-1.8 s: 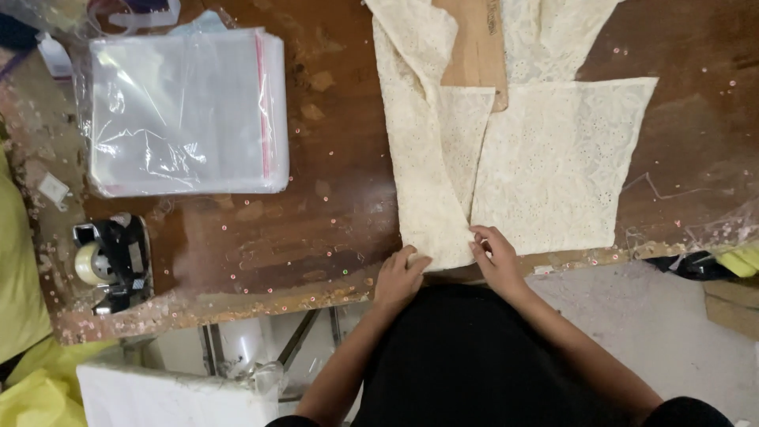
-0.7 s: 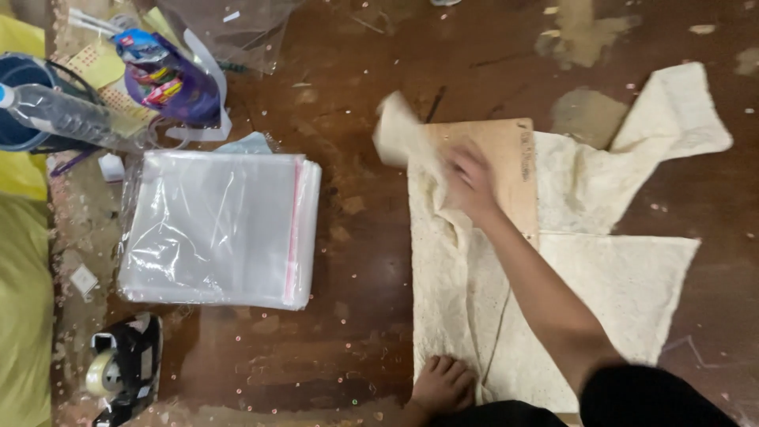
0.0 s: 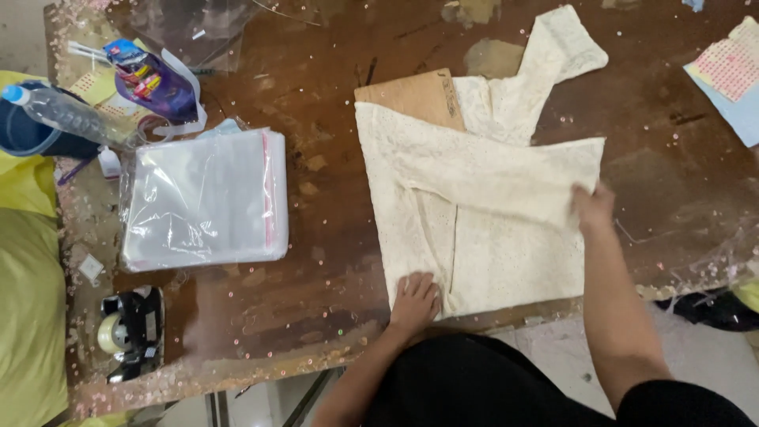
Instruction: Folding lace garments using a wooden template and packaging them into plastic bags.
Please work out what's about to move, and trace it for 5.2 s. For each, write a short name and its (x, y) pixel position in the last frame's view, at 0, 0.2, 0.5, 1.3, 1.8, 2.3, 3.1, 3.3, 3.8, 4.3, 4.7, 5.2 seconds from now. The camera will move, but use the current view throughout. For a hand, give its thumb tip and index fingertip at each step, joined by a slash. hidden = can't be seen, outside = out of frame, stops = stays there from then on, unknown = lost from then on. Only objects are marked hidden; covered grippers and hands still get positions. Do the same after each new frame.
cream lace garment: (486, 196) (478, 198) (479, 204) (481, 198) (474, 196) (445, 191) (455, 190) (444, 192) (450, 196) (457, 194) (423, 209) (418, 213)
left hand: (437, 298)/(434, 286) (442, 311)/(441, 289) (440, 323)/(440, 303) (515, 268)/(522, 258) (559, 260)/(570, 259) (405, 299)/(409, 288) (314, 313)/(300, 316) (316, 332)/(297, 332) (458, 289)/(453, 275) (489, 257)/(475, 247) (435, 305)/(430, 314) (430, 312)/(424, 313)
right hand: (572, 185)/(584, 180) (567, 177)/(572, 166) (443, 298)/(432, 289) (580, 196)/(593, 188) (561, 160)/(564, 154) (372, 214)/(369, 208) (427, 212)/(421, 206) (374, 223)/(374, 218) (431, 205)/(433, 197) (523, 133)/(535, 142) (384, 211)/(378, 195) (452, 332)/(451, 301)

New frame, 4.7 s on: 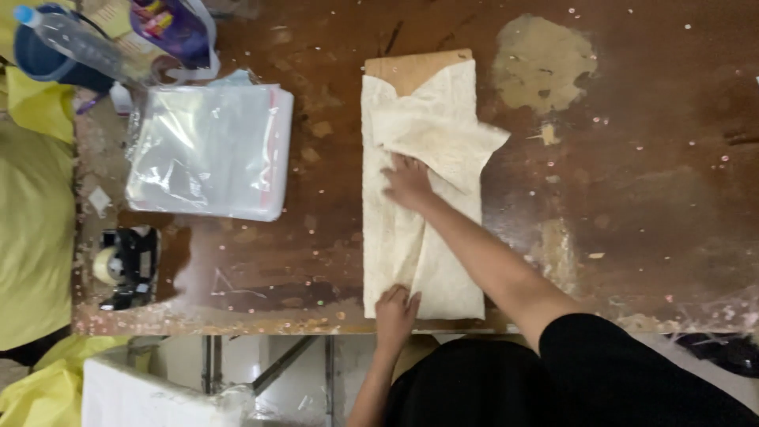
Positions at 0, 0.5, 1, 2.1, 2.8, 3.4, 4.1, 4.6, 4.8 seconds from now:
cream lace garment: (425, 196) (418, 199) (414, 227) (410, 192) (423, 176) (421, 190) (415, 196) (412, 135) (410, 134)
left hand: (418, 295)/(411, 303) (411, 301)/(405, 300) (398, 322)/(392, 295) (318, 150)/(317, 146) (492, 177)/(504, 145) (462, 162)/(450, 135) (357, 267)/(382, 262) (360, 120)/(354, 131) (360, 119)/(341, 122)
right hand: (384, 191)/(382, 173) (431, 324)/(435, 294) (463, 320)/(446, 302) (407, 289)/(408, 267) (409, 290)/(411, 268) (411, 290)/(411, 268) (463, 269)/(443, 259) (456, 121)/(461, 132) (449, 117)/(469, 123)

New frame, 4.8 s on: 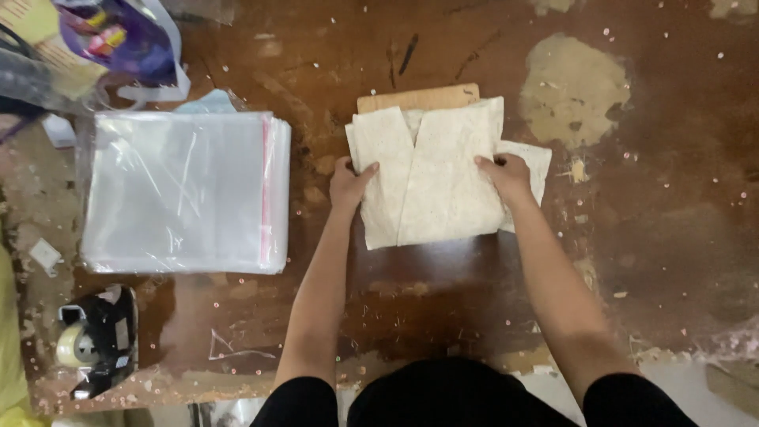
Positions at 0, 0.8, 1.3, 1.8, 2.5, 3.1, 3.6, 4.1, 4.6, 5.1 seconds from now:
cream lace garment: (433, 176) (453, 263) (454, 254) (450, 253) (449, 248) (447, 262) (448, 259) (450, 270) (437, 278) (463, 297)
wooden template board: (419, 98) (465, 329) (468, 331) (468, 345) (493, 358) (493, 358) (477, 335) (589, 342) (645, 255) (645, 255)
left hand: (378, 163)/(351, 160) (384, 321)/(398, 303) (403, 305)/(388, 290) (406, 302)/(395, 288) (518, 226)/(516, 193) (493, 225)/(494, 198) (482, 261)/(485, 237) (477, 279)/(482, 251) (399, 299)/(364, 287) (430, 311)/(400, 285)
right hand: (477, 158)/(495, 159) (531, 270)/(520, 251) (501, 261)/(512, 249) (495, 264)/(499, 255) (544, 204)/(544, 204) (464, 279)/(458, 257) (470, 329)/(467, 327) (639, 402)/(638, 400) (461, 254)/(477, 237) (482, 294)/(498, 262)

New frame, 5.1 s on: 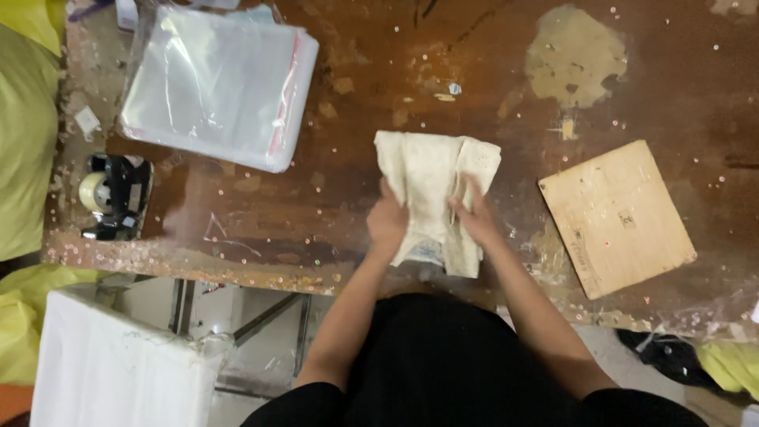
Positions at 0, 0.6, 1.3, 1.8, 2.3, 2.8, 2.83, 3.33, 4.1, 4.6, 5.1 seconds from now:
cream lace garment: (435, 199) (401, 173) (398, 189) (509, 277) (541, 281) (498, 267) (496, 267) (469, 222) (443, 193) (446, 193) (443, 199)
clear plastic bag: hidden hidden (325, 108) (430, 173) (447, 164) (464, 167) (463, 167) (465, 159) (442, 198) (445, 197) (442, 203)
left hand: (403, 206)/(382, 183) (333, 162)/(335, 145) (342, 161)/(348, 152) (452, 249)/(449, 234) (493, 212)/(504, 203) (472, 245)/(490, 246) (475, 249)/(494, 247) (451, 242)/(440, 202) (397, 206)/(392, 198) (434, 211)/(415, 179) (410, 204)/(378, 182)
right hand: (451, 192)/(472, 176) (387, 169)/(411, 159) (386, 191)/(409, 175) (494, 274)/(522, 270) (527, 285)/(552, 274) (472, 272)/(489, 260) (468, 270)/(486, 260) (515, 211)/(524, 198) (450, 212)/(480, 184) (455, 202)/(487, 181) (400, 268)/(395, 243)

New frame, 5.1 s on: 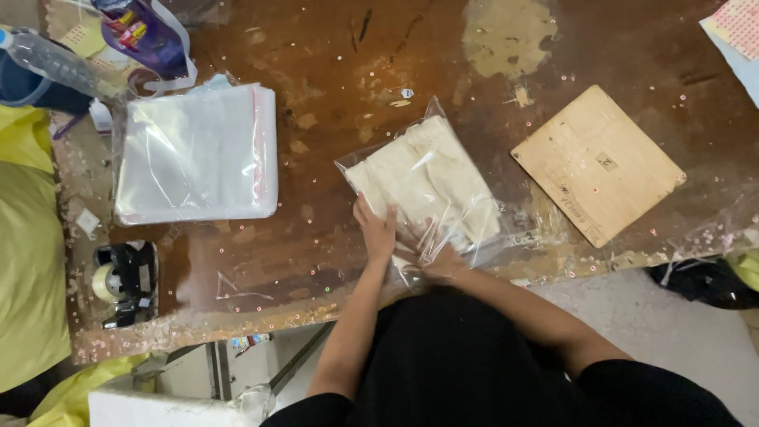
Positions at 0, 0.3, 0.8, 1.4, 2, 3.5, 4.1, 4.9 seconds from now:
cream lace garment: (425, 192) (430, 202) (433, 171) (424, 171) (423, 170) (408, 173) (412, 176) (411, 183)
clear plastic bag: (425, 196) (430, 204) (434, 177) (425, 177) (426, 177) (410, 184) stops
left hand: (394, 204)/(360, 194) (412, 217)/(384, 219) (466, 235)/(468, 206) (442, 238)/(451, 222) (447, 244)/(458, 223) (361, 243)/(368, 246) (371, 267)/(373, 261) (393, 229)/(392, 214)
right hand: (405, 269)/(394, 247) (468, 220)/(489, 195) (448, 233)/(429, 238) (436, 223)/(433, 194) (416, 222)/(415, 193) (704, 217)/(696, 212) (476, 244)/(476, 242) (447, 235)/(462, 210)

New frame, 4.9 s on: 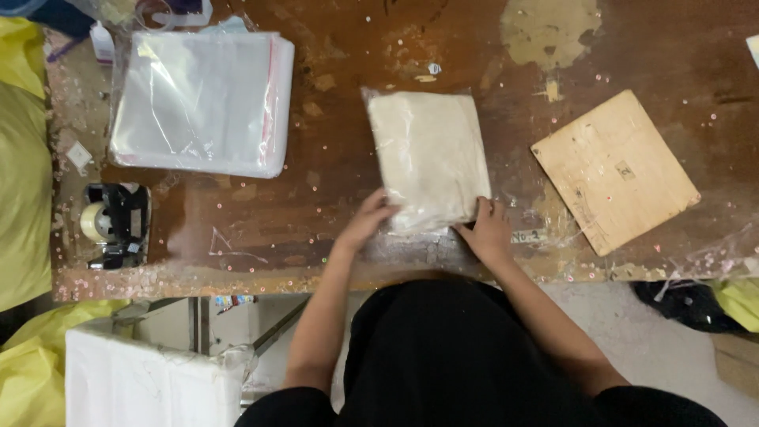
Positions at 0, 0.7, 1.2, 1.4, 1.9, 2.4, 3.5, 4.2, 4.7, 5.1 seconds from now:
cream lace garment: (429, 160) (413, 157) (430, 149) (430, 152) (433, 164) outside hidden hidden hidden hidden
clear plastic bag: (429, 163) (413, 157) (430, 149) (430, 152) (433, 164) outside hidden hidden hidden hidden
left hand: (406, 206)/(406, 190) (412, 170)/(397, 148) (425, 155)/(429, 128) (425, 156)/(429, 130) (418, 153)/(430, 137) (397, 150)/(409, 139) (465, 348)/(491, 345) outside outside outside
right hand: (457, 219)/(476, 196) (434, 184)/(435, 170) (430, 149)/(428, 128) (430, 153)/(429, 132) (425, 190)/(427, 168) (444, 80)/(451, 60) (468, 377)/(483, 375) outside outside outside

